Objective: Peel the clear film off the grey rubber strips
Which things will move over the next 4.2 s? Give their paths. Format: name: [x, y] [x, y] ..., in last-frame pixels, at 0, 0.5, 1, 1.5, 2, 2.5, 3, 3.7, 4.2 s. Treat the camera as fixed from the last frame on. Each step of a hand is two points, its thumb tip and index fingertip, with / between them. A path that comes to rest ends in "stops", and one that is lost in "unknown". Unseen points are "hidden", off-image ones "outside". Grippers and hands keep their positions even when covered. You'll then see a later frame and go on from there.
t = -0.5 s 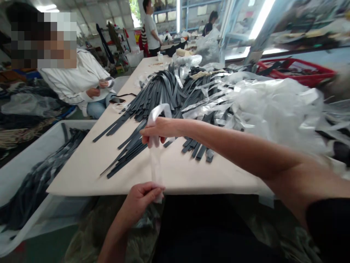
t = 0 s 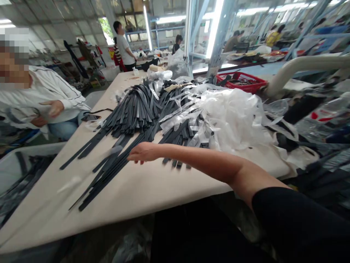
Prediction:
clear plastic film sleeve: [113, 201] [87, 240] outside outside outside outside outside [113, 239] [146, 229]
grey rubber strip: hidden [158, 147] [156, 182] [154, 188] [123, 213] [117, 227] [125, 241] [159, 224] [179, 228]
right hand: [128, 161]/[134, 163] [163, 145]/[165, 147] [124, 212]/[128, 215] [119, 217]/[108, 208] [134, 203]/[123, 198] [131, 214]/[115, 213] unknown

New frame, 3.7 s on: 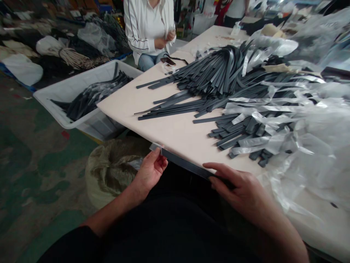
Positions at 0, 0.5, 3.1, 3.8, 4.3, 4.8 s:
clear plastic film sleeve: [155, 148] [175, 161] [161, 119] [198, 147] [201, 149] [204, 165]
grey rubber strip: [189, 166] [200, 181] [164, 149] [203, 159] [207, 146] [210, 157]
left hand: [163, 150]/[163, 150] [196, 172]/[198, 172] [169, 131]/[170, 135] [199, 150]/[194, 153] unknown
right hand: [208, 176]/[198, 165] [210, 188]/[200, 175] [202, 153]/[189, 161] [221, 138]/[200, 136] [212, 143]/[194, 139] [224, 144]/[210, 146]

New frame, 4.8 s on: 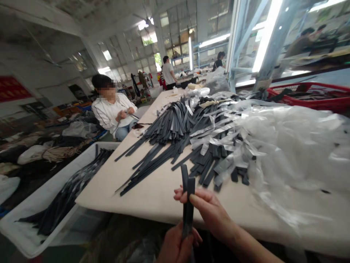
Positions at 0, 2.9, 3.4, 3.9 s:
right hand: [187, 196]/[179, 203] [177, 185]/[172, 181] unknown

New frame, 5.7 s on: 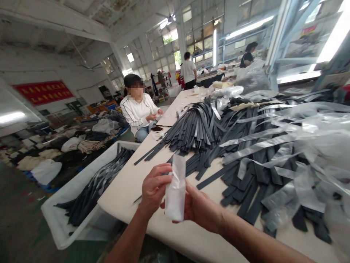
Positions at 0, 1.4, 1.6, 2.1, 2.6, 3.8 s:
clear plastic film sleeve: [176, 190] [189, 183] [189, 188] [140, 209] [78, 236] [136, 240]
grey rubber strip: [211, 179] [211, 179] [211, 179] [208, 179] [204, 179] [167, 235]
left hand: [169, 180]/[173, 179] [191, 221]/[190, 218] [192, 230]/[192, 236] unknown
right hand: [184, 178]/[166, 202] [189, 156]/[185, 160] [187, 159]/[183, 163] [183, 172]/[180, 170] [208, 179]/[208, 185] [170, 239]/[161, 224]

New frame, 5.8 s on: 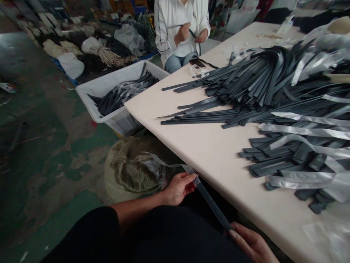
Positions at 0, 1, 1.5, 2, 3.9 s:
clear plastic film sleeve: [172, 166] [195, 171] [193, 171] [191, 173] [163, 146]
grey rubber strip: [212, 205] [219, 200] [214, 194] [207, 191] [169, 180]
left hand: [197, 175]/[198, 177] [206, 178]/[206, 181] [204, 177]/[201, 179] [198, 178]/[200, 179] [165, 143]/[167, 140]

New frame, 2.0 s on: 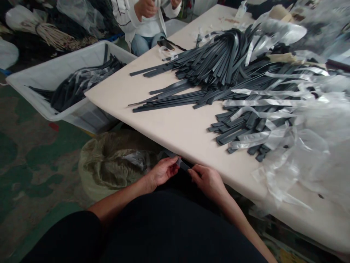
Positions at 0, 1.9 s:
clear plastic film sleeve: [170, 155] [134, 132]
grey rubber strip: [185, 167] [143, 164]
left hand: [177, 158]/[178, 158] [135, 128]/[139, 126]
right hand: [189, 170]/[193, 180] [184, 155]/[176, 161]

